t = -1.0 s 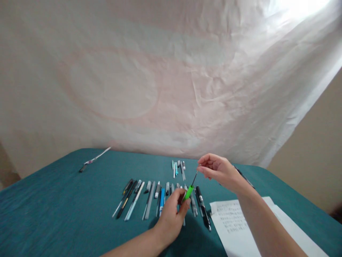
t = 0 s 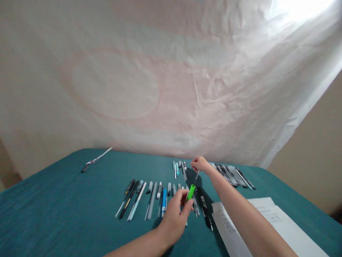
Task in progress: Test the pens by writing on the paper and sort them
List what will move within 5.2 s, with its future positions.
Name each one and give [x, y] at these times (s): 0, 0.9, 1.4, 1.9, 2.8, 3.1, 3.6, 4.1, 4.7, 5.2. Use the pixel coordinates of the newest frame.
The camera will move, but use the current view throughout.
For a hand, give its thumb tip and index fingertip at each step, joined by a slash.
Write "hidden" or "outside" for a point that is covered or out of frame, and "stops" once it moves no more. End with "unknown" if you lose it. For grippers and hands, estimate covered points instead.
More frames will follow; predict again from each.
gray pen grip with white tip: [185, 166] [199, 165] [227, 162] [212, 174] [208, 180] [209, 180] [209, 181] [211, 182] [209, 182] [207, 179]
right hand: [189, 163]/[190, 165] [196, 164]/[197, 167] [218, 162]/[213, 162] [206, 175]/[204, 173] [200, 182]/[204, 183] [207, 180]/[200, 174] [207, 178]/[199, 175] [206, 179]/[202, 181] [204, 178]/[201, 179] [204, 177]/[196, 174]

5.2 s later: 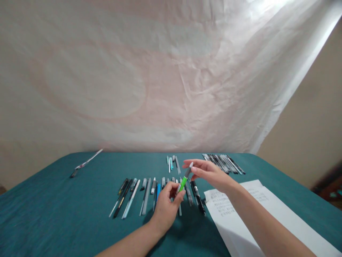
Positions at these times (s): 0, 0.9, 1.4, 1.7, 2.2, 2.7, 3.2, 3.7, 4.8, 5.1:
green pen: [183, 184] [189, 184] [194, 189] [195, 190] [190, 185] [216, 181] [287, 193] [296, 197] [293, 197] [292, 198]
gray pen grip with white tip: [189, 170] [193, 168] [193, 171] [193, 173] [186, 167] [229, 180] [268, 191] [276, 198] stops
left hand: [184, 192]/[183, 191] [192, 202]/[183, 179] [197, 219]/[201, 204] [197, 219]/[202, 211] [195, 213]/[197, 198] [210, 236]/[215, 203] outside/[241, 239] outside/[242, 241] outside/[243, 241] outside/[243, 240]
right hand: [192, 169]/[185, 166] [195, 160]/[191, 165] [192, 164]/[190, 171] [192, 164]/[190, 171] [193, 162]/[188, 155] [210, 182]/[202, 172] [268, 190]/[265, 192] [277, 196]/[280, 202] stops

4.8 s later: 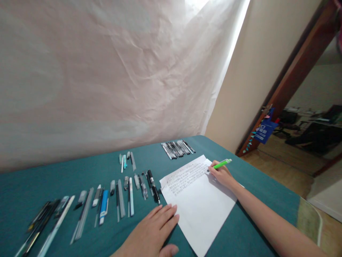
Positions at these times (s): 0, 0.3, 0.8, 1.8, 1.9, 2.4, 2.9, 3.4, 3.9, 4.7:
green pen: [220, 165] [219, 165] [220, 165] [200, 186] [185, 199] [154, 213] [142, 201] [159, 159] [159, 159] [157, 157]
gray pen grip with white tip: [211, 170] [210, 170] [211, 170] [192, 173] [177, 179] [152, 187] [135, 182] [155, 148] [154, 149] [153, 151]
left hand: [177, 253]/[184, 219] [179, 253]/[184, 219] [179, 254]/[184, 219] [173, 248]/[179, 214] [172, 243]/[178, 211] [166, 241]/[171, 227] [161, 228]/[165, 209] [156, 222]/[157, 201] [138, 208]/[146, 195] [139, 205]/[147, 200]
right hand: [210, 168]/[212, 172] [210, 168]/[212, 172] [211, 168]/[213, 172] [192, 179]/[188, 176] [179, 186]/[177, 186] [156, 196]/[158, 196] [158, 186]/[153, 176] [159, 152]/[159, 149] [160, 153]/[160, 151] [152, 182]/[151, 174]

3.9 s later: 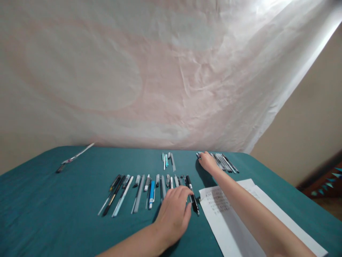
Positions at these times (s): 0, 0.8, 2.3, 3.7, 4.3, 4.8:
black retractable pen: [192, 195] [195, 192] [189, 187] [182, 182] [183, 183] [185, 183]
left hand: [188, 206]/[196, 197] [189, 203]/[196, 201] [192, 199]/[190, 184] [185, 191]/[182, 176] [184, 192]/[183, 177] [185, 194]/[185, 179]
right hand: [201, 159]/[200, 158] [194, 186]/[193, 177] [201, 162]/[199, 159] [197, 166]/[195, 170] [187, 181]/[186, 180] [196, 180]/[192, 178]

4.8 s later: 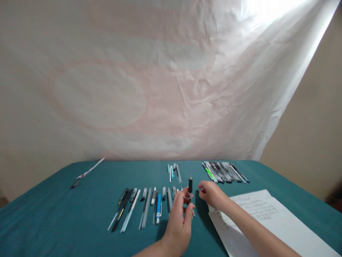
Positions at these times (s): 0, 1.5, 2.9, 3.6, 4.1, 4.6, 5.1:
black retractable pen: [191, 196] hidden [202, 208] [199, 203] stops
small silver pen tip: hidden hidden hidden [208, 185] [201, 181] [200, 183] [205, 187]
right hand: [202, 192]/[199, 189] [205, 178]/[201, 180] [192, 196]/[185, 188] [201, 183]/[196, 180] [203, 182]/[200, 177] [203, 188]/[199, 179] [207, 191]/[202, 186]

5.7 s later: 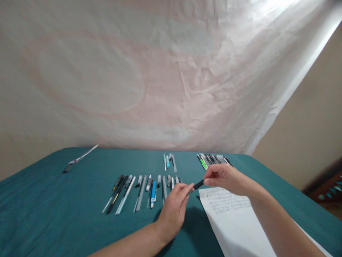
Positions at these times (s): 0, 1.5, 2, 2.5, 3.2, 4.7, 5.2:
black retractable pen: [193, 188] [194, 189] [193, 190] [192, 189] [195, 185] [207, 184] [276, 186]
small silver pen tip: [205, 180] [205, 179] [205, 178] [203, 178] [196, 164] hidden [249, 182]
left hand: [188, 197]/[197, 185] [190, 198]/[198, 185] [191, 198]/[197, 184] [190, 197]/[196, 186] [202, 211]/[198, 191] [205, 227]/[211, 200] [218, 253]/[227, 222]
right hand: [204, 182]/[208, 184] [206, 179]/[203, 181] [204, 176]/[205, 180] [203, 178]/[206, 181] [199, 180]/[190, 174] [211, 171]/[200, 165] [257, 184]/[251, 184]

